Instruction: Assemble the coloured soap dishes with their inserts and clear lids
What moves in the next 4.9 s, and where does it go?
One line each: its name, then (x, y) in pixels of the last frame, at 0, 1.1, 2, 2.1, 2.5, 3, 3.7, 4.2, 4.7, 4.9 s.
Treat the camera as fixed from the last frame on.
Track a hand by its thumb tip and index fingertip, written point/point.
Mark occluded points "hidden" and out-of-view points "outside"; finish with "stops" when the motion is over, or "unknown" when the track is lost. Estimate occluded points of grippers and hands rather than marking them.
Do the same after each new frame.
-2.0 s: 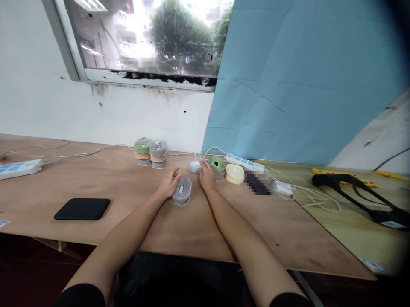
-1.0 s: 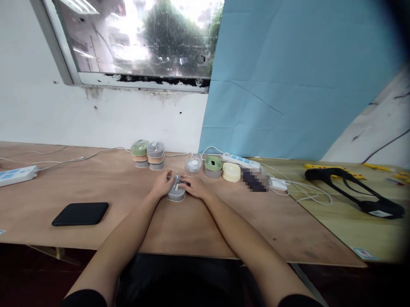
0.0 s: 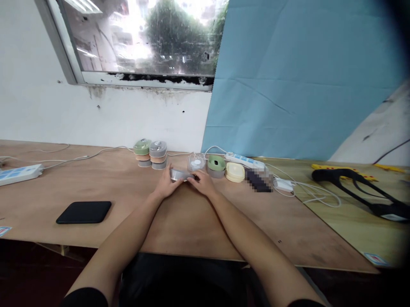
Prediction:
grey soap dish: (180, 175) (182, 173) (183, 175) (184, 173) (220, 150) (218, 167) (217, 162) stops
cream soap dish insert: (179, 180) (180, 178) (180, 183) (181, 183) (177, 188) (180, 197) (183, 185) (186, 179) (216, 164) (245, 153)
left hand: (182, 179)/(171, 163) (176, 172)/(170, 163) (175, 175)/(169, 160) (177, 176)/(171, 161) (171, 171)/(172, 180) (176, 179)/(175, 187) (173, 172)/(177, 177) (177, 177)/(178, 172) (180, 183)/(178, 174) (181, 185)/(182, 178)
right hand: (188, 178)/(189, 176) (187, 182)/(190, 170) (185, 184)/(183, 171) (185, 182)/(184, 173) (229, 140)/(226, 148) (225, 152)/(223, 151) (194, 194)/(190, 191) (197, 190)/(194, 191) (225, 178)/(224, 178) (244, 169)/(244, 170)

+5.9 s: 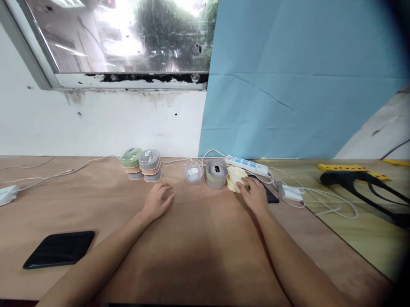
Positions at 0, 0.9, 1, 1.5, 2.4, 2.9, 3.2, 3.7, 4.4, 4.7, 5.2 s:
grey soap dish: (149, 161) (156, 162) (156, 162) (188, 209) (188, 211) (182, 206) stops
clear plastic lid: (149, 156) (155, 157) (155, 157) (189, 203) (193, 200) (194, 189) (198, 191) (192, 171) (172, 178) (171, 181) (186, 168)
cream soap dish insert: hidden hidden hidden hidden (190, 223) (185, 216) (183, 222) stops
left hand: (173, 195)/(173, 188) (159, 168)/(157, 158) (160, 168)/(158, 157) (183, 221)/(186, 200) (182, 218)/(181, 191) (177, 211)/(174, 184) (177, 215)/(177, 189) (180, 221)/(182, 198) (180, 219)/(182, 198) stops
right hand: (239, 183)/(241, 179) (239, 183)/(240, 179) (238, 182)/(240, 179) (207, 202)/(203, 191) (206, 199)/(197, 195) (205, 194)/(202, 199) (211, 193)/(210, 200) (206, 166)/(203, 179) (184, 181)/(185, 178) (177, 188)/(174, 184) (185, 175)/(182, 172)

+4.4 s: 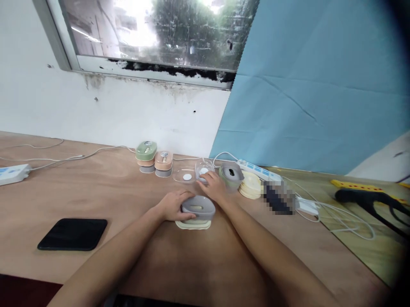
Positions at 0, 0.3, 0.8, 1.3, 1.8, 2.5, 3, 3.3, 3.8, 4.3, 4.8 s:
grey soap dish: (198, 208) (198, 208) (198, 208) (197, 207) (198, 206) (195, 196) (198, 187) (238, 166) (231, 173) (232, 179) (231, 164)
clear plastic lid: (186, 176) (184, 178) (201, 168) (204, 167) stops
left hand: (195, 219)/(196, 197) (194, 218)/(196, 198) (195, 217)/(195, 199) (195, 217)/(195, 199) (194, 214)/(195, 199) (184, 185)/(191, 191) (180, 183)/(191, 190) (195, 205)/(193, 202) stops
right hand: (199, 181)/(199, 178) (189, 186)/(186, 182) (199, 174)/(196, 171) (199, 177)/(196, 177) (210, 183)/(207, 179) (211, 200)/(211, 189) (217, 196)/(213, 194) (238, 182)/(238, 181) (228, 183)/(237, 178) (237, 183)/(243, 176) (233, 182)/(249, 172)

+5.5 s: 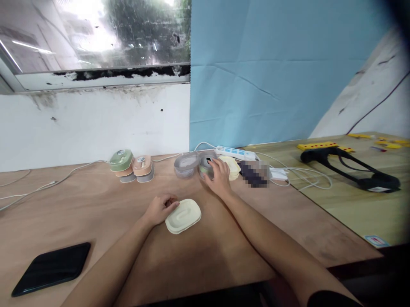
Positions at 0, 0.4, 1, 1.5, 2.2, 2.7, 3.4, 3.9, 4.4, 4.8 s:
grey soap dish: (187, 164) (187, 162) (207, 158) stops
cream soap dish insert: (183, 216) (183, 216) (183, 216) (183, 216) (192, 192) (241, 161) (230, 165) stops
left hand: (178, 202)/(178, 202) (178, 202)/(178, 201) (178, 204)/(178, 203) (178, 205)/(178, 203) (172, 195)/(176, 193) (174, 198)/(175, 197) (175, 200)/(175, 196) (169, 191)/(168, 185) (153, 172)/(144, 162) (154, 173)/(147, 164)
right hand: (205, 172)/(208, 160) (197, 166)/(194, 162) (204, 164)/(204, 164) (203, 170)/(203, 163) (205, 201)/(204, 187) (251, 162)/(246, 168) (229, 171)/(233, 164) (232, 168)/(234, 164) (239, 168)/(236, 167) (222, 178)/(219, 177)

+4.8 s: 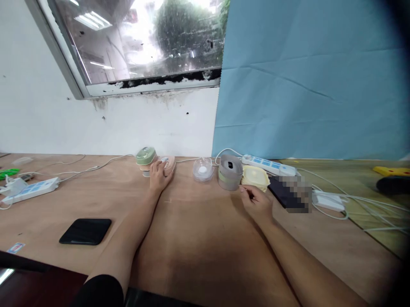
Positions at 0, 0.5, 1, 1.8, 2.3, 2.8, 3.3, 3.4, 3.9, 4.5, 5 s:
pink soap dish: (167, 166) (200, 212) (199, 210) (201, 213) (201, 213) (201, 213) (201, 213) (201, 213) (201, 213) (201, 211) (206, 201)
clear plastic lid: (166, 161) (200, 205) (199, 203) (178, 171) (190, 170) (201, 170) stops
left hand: (172, 172)/(167, 163) (191, 225)/(194, 201) (193, 224)/(195, 197) (170, 173)/(180, 172) unknown
right hand: (242, 189)/(240, 187) (230, 194)/(227, 193) (211, 212)/(206, 193) (218, 199)/(216, 183) (218, 201)/(213, 199) (218, 201)/(213, 199) (218, 200)/(215, 192) (219, 201)/(215, 191) (216, 204)/(216, 184) (207, 226)/(203, 194) (211, 208)/(212, 192)

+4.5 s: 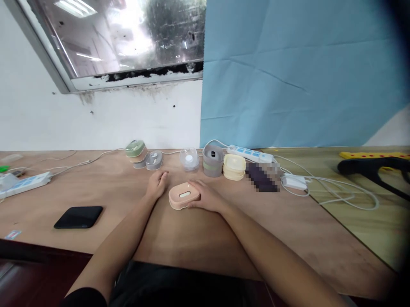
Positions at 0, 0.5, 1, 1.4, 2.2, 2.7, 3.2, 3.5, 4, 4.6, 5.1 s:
pink soap dish: (184, 195) (188, 186) (181, 177) (181, 181) (213, 150) (208, 152) stops
cream soap dish insert: (184, 195) (188, 196) (197, 203) (197, 203) (198, 201) (195, 200) (194, 201) (203, 184) (232, 161) stops
grey soap dish with clear lid: (154, 160) (154, 160) (154, 160) (154, 160) (154, 160) (154, 160) (154, 160) (154, 160) (154, 160) (154, 160) (161, 165)
left hand: (166, 175)/(169, 174) (185, 201)/(183, 175) (173, 178)/(171, 179) (163, 172)/(174, 175) (192, 201)/(193, 190) (192, 204)/(193, 190) (190, 198)/(190, 183) (188, 195)/(188, 180) (189, 198)/(189, 183) (182, 183)/(179, 173) (173, 174)/(168, 165)
right hand: (189, 208)/(187, 181) (192, 192)/(195, 179) (197, 184)/(200, 168) (198, 185)/(192, 180) (211, 156)/(218, 154) (212, 160)/(216, 157) (208, 214)/(202, 205) (219, 198)/(218, 195) (237, 165)/(241, 162) (246, 170)/(252, 164) (229, 173)/(230, 173)

